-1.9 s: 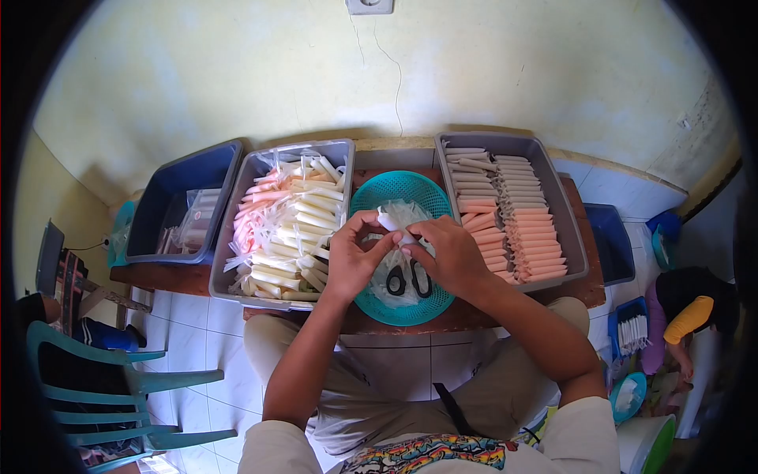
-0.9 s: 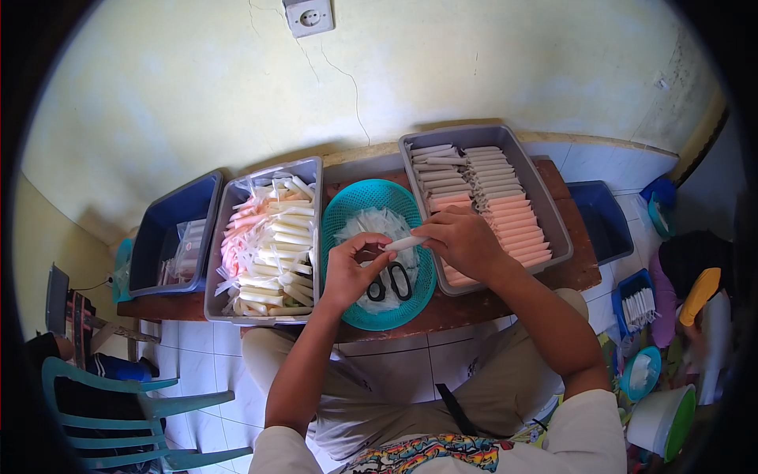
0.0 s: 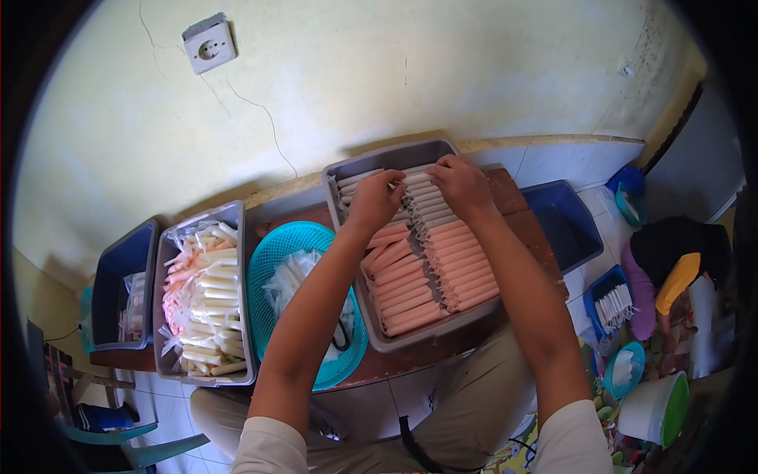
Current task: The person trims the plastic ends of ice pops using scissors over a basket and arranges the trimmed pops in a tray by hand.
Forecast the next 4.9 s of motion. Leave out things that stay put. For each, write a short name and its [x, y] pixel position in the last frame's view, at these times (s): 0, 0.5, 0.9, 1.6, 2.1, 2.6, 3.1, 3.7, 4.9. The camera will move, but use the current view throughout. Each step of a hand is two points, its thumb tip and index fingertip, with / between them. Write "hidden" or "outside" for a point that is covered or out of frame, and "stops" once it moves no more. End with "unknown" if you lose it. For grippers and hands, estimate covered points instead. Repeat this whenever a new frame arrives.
pale grey ice pop: hidden hidden hidden hidden hidden hidden hidden [383, 190] [375, 211]
left hand: [405, 186]/[404, 175] [403, 177]/[402, 163] [403, 182]/[402, 166] [404, 188]/[405, 170] [403, 185]/[406, 173] [391, 177]/[392, 170] [370, 192]/[370, 180] [361, 196]/[367, 187] [364, 201]/[356, 181]
right hand: [434, 178]/[432, 173] [432, 162]/[428, 161] [432, 160]/[432, 161] [431, 163]/[431, 164] [434, 162]/[429, 159] [429, 160]/[425, 154] [402, 182]/[399, 172] [396, 194]/[395, 184] [390, 225]/[388, 212]

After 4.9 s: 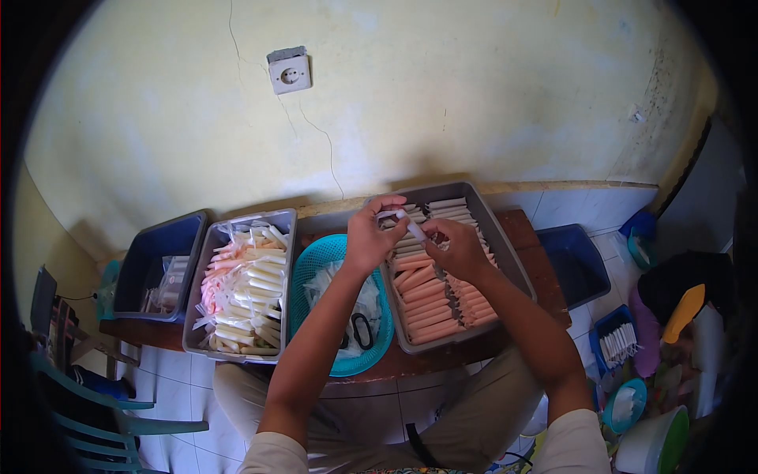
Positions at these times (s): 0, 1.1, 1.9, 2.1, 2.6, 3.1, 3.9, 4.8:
black-handled scissors: [354, 322] [354, 322] [354, 322] [354, 322] [344, 318] [349, 310] [335, 310] [336, 311]
pale grey ice pop: [413, 229] [329, 287] [314, 287] [308, 283] [296, 282] [295, 281] [284, 283] [290, 289]
left hand: [406, 219]/[402, 203] [332, 297]/[331, 281] [313, 298]/[314, 279] [307, 295]/[307, 276] [299, 290]/[296, 273] [297, 290]/[294, 272] [284, 291]/[281, 274] [290, 298]/[289, 280]
right hand: [424, 241]/[423, 231] [339, 267]/[341, 264] [337, 254]/[335, 255] [336, 255]/[333, 253] [342, 337]/[349, 298] [346, 335]/[352, 288] [334, 344]/[321, 291] [324, 341]/[324, 290]

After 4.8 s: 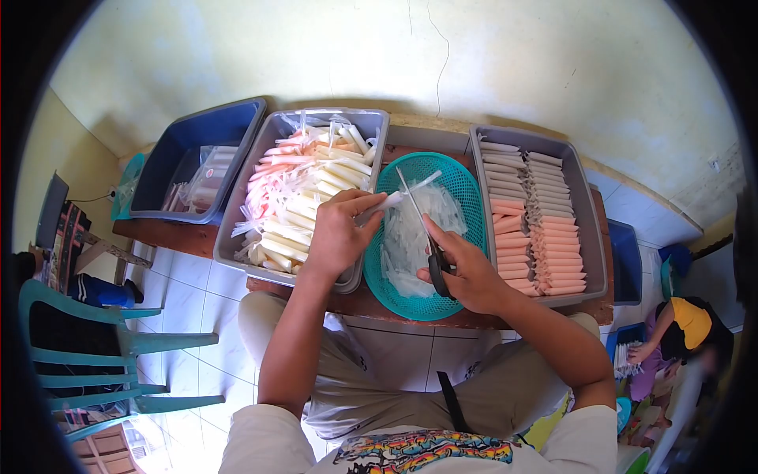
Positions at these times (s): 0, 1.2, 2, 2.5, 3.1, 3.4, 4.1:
black-handled scissors: [431, 243] [431, 236] [416, 246] [421, 264] stops
pale grey ice pop: [381, 205] [387, 199] [401, 200] [417, 212] [469, 224] [509, 217] [551, 177]
left hand: [379, 216]/[384, 194] [380, 209]/[386, 186] [398, 212]/[406, 175] [415, 221]/[417, 174] [450, 229]/[450, 203] [487, 219]/[489, 203] [534, 172]/[535, 165]
right hand: [417, 279]/[425, 216] [416, 263]/[431, 216] [420, 268]/[424, 233] [420, 271]/[424, 231] [485, 241]/[489, 229] [527, 224]/[528, 216] [565, 182]/[563, 176]

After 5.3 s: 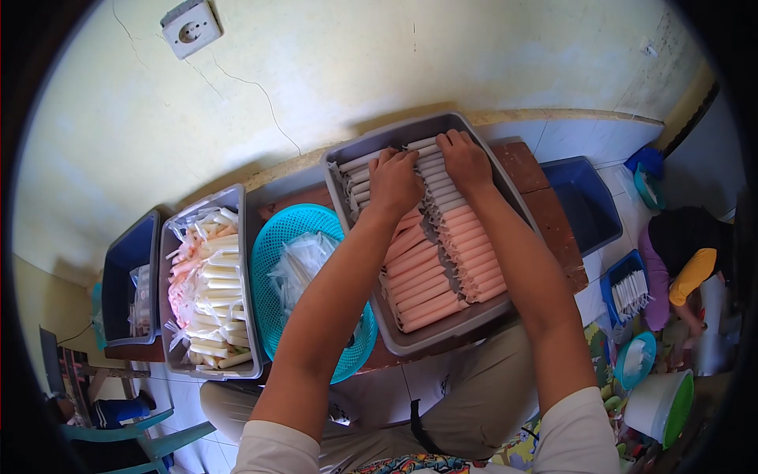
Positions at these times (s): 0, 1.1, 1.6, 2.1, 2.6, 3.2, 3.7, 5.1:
pale grey ice pop: hidden hidden hidden hidden hidden hidden [392, 194] [271, 291]
left hand: [412, 178]/[416, 153] [415, 185]/[417, 157] [413, 183]/[416, 160] [394, 183]/[394, 166] [367, 198]/[368, 190] [362, 192]/[366, 190] [378, 204]/[376, 191] [294, 288]/[284, 265]
right hand: [444, 148]/[443, 144] [448, 148]/[444, 146] [460, 157]/[450, 144] [426, 182]/[422, 161] [404, 187]/[394, 182] [398, 195]/[396, 186] [403, 197]/[405, 187] [282, 290]/[267, 265]

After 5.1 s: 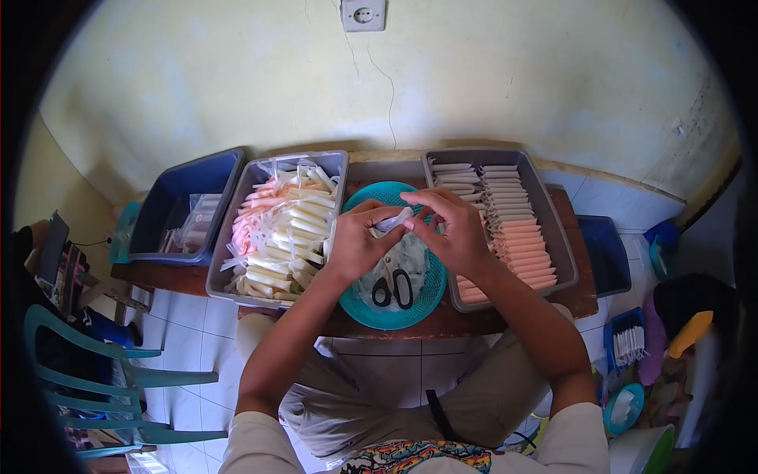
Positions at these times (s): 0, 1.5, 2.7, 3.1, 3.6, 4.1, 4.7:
black-handled scissors: [388, 277] [388, 277] [388, 277] [390, 272] [390, 263] [402, 248] [405, 254]
pale grey ice pop: [392, 222] [376, 233] [358, 222] [361, 222] [359, 223] [344, 218] [357, 224]
left hand: [403, 229]/[404, 208] [378, 246]/[379, 223] [354, 235]/[353, 215] [358, 235]/[356, 216] [356, 236]/[355, 217] [340, 230]/[339, 212] [351, 237]/[353, 218]
right hand: [411, 218]/[408, 196] [411, 202]/[408, 200] [391, 245]/[394, 224] [378, 292]/[394, 254] [389, 285]/[395, 251] [394, 289]/[403, 240] [399, 294]/[403, 235]

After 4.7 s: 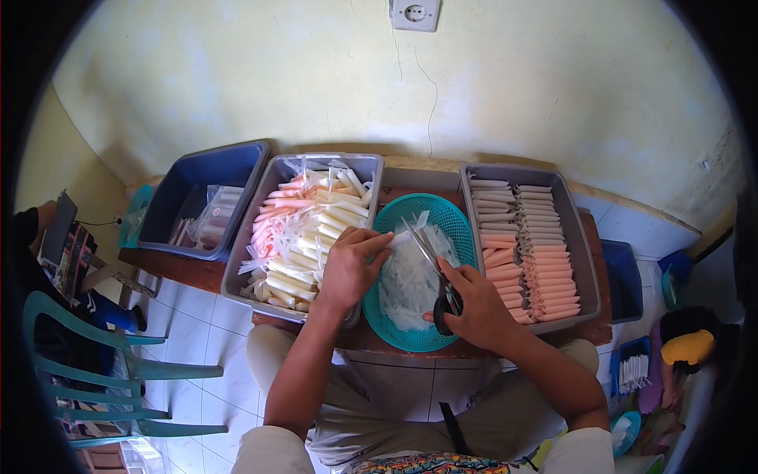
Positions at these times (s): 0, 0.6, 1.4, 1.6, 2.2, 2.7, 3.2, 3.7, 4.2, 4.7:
black-handled scissors: [439, 275] [435, 277] [437, 281] [438, 276] [418, 273] [414, 279] [419, 299] stops
pale grey ice pop: [394, 241] [394, 247] [392, 249] [393, 244] [390, 236] [392, 237] [410, 247] [482, 237] [528, 232] [543, 211]
left hand: [386, 253]/[391, 234] [387, 258]/[392, 240] [384, 259]/[389, 242] [383, 254]/[388, 236] [384, 250]/[388, 218] [390, 253]/[389, 211] [413, 255]/[403, 211] [472, 232]/[465, 216] [520, 231]/[513, 221] [535, 214]/[532, 204]
right hand: [432, 317]/[442, 257] [422, 318]/[438, 260] [416, 320]/[437, 268] [416, 309]/[440, 256] [417, 304]/[422, 262] [413, 301]/[422, 265] [415, 290]/[421, 261] [499, 254]/[501, 244] [541, 245]/[546, 235] [557, 213]/[556, 211]

